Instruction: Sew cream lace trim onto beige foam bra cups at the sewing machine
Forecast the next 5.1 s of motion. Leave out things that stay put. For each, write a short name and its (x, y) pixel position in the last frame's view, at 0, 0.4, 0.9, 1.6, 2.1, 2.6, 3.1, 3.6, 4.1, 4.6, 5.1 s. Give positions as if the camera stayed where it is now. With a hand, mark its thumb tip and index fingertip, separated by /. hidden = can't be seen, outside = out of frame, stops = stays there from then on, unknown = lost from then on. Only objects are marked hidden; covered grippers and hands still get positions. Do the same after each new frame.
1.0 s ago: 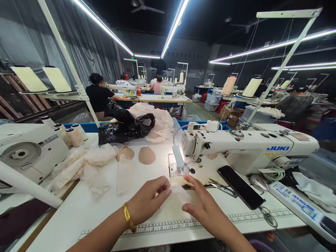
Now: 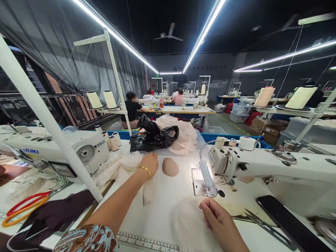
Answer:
cream lace piece: (190, 223) (192, 223) (191, 222) (189, 233) (186, 183) (199, 194) (198, 190) (201, 197) (200, 194) (204, 194) (206, 195)
beige foam bra cup: (158, 161) (160, 161) (162, 160) (195, 213) (196, 193) (202, 191) (199, 191) (204, 194) (205, 190) (208, 192) (211, 193)
left hand: (161, 161)/(160, 156) (156, 164)/(154, 159) (162, 156)/(161, 156) (202, 235)/(211, 207) (186, 202)/(184, 199) (190, 188)/(191, 193) (188, 182)/(188, 192) (194, 190)/(194, 195) (197, 179)/(202, 182) (202, 196)/(199, 202) (203, 196)/(204, 201)
right hand: (201, 202)/(203, 215) (200, 201)/(203, 215) (203, 198)/(203, 210) (202, 220)/(196, 223) (209, 201)/(201, 206) (215, 198)/(204, 191) (213, 198)/(208, 199) (216, 198)/(209, 204) (217, 198)/(208, 202) (221, 203)/(214, 207) (219, 205)/(213, 208)

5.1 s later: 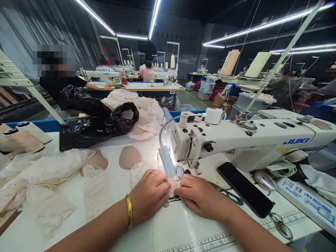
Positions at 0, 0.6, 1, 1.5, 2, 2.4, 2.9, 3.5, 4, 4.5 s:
cream lace piece: (170, 186) (172, 186) (173, 187) (172, 187) (172, 185) (168, 178) (135, 211) (152, 242) (156, 244) (157, 235)
beige foam bra cup: (173, 187) (174, 186) hidden hidden hidden hidden (152, 202) (153, 249) (157, 251) (160, 240)
left hand: (166, 190)/(167, 194) (168, 191)/(168, 196) (169, 191)/(174, 194) (169, 182)/(172, 182) (170, 179)/(171, 181) (158, 176)/(165, 177) (111, 232)/(117, 215) (136, 225)/(143, 220) (143, 220)/(153, 216) (153, 215)/(161, 211)
right hand: (183, 193)/(177, 198) (185, 192)/(180, 200) (183, 192)/(177, 194) (183, 183)/(174, 183) (183, 181)/(176, 180) (182, 182)/(177, 185) (159, 203)/(163, 180) (171, 241)/(174, 204) (174, 238)/(179, 205) (172, 251)/(179, 196)

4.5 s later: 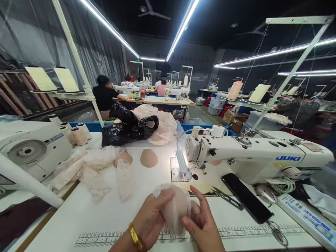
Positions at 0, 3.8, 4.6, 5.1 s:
cream lace piece: (174, 206) (185, 182) (188, 180) (188, 179)
beige foam bra cup: (176, 209) (186, 181) stops
left hand: (174, 188)/(177, 191) (176, 193)/(185, 188) (175, 183)/(181, 188) (175, 179)/(176, 184)
right hand: (185, 216)/(189, 189) (192, 187)/(184, 180) (197, 180)/(187, 173) (196, 178)/(186, 171)

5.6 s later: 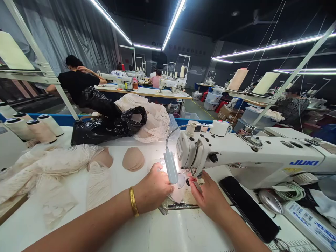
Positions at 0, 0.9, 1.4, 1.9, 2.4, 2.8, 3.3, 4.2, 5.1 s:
cream lace piece: (178, 190) (177, 186) (175, 187) (167, 176) (159, 163) stops
beige foam bra cup: (178, 194) (178, 189) (166, 168) (162, 164) stops
cream lace piece: (99, 185) (99, 185) (99, 185) (99, 185) (104, 198) (130, 251) (116, 249) (134, 219) outside
beige foam bra cup: (133, 159) (133, 159) (133, 159) (133, 159) (133, 159) (133, 159) (133, 159) (136, 160) (142, 231)
left hand: (164, 187)/(167, 192) (167, 202)/(170, 208) unknown
right hand: (192, 180)/(189, 181) (193, 202)/(185, 207) (188, 193)/(179, 195) (186, 192)/(178, 192) (171, 214)/(162, 213) (149, 228)/(146, 238) (139, 241)/(133, 244) (151, 199)/(154, 208) (146, 242)/(146, 245)

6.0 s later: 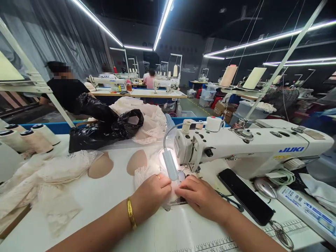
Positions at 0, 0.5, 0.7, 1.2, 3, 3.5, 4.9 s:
cream lace piece: (150, 178) (149, 178) (149, 178) (149, 173) (157, 237) (156, 230) (184, 219)
beige foam bra cup: (172, 191) (175, 191) (176, 189) (173, 182) outside outside (179, 200)
left hand: (162, 190)/(164, 198) (166, 191)/(166, 198) (173, 189)/(170, 197) (173, 179)/(172, 183) (144, 208)/(148, 208) (152, 212)/(161, 205) (165, 213)/(175, 218)
right hand: (186, 192)/(175, 195) (185, 190)/(180, 198) (185, 190)/(179, 197) (185, 187)/(177, 187) unknown

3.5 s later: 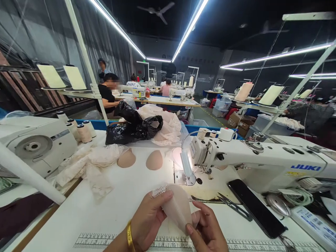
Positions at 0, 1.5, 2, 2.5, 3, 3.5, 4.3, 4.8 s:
cream lace piece: (176, 204) (194, 212) (191, 204) (191, 201) (190, 195) (190, 190) (199, 187) (192, 187)
beige foam bra cup: (177, 206) (190, 197) (188, 187) (188, 186) (189, 185) (188, 184) (187, 190) (184, 183)
left hand: (174, 191)/(179, 190) (177, 205)/(185, 210) (176, 189)/(183, 194) (172, 188)/(178, 190) (175, 184)/(182, 186) (176, 188)/(181, 187) (174, 191)/(181, 191) (176, 181)/(184, 185)

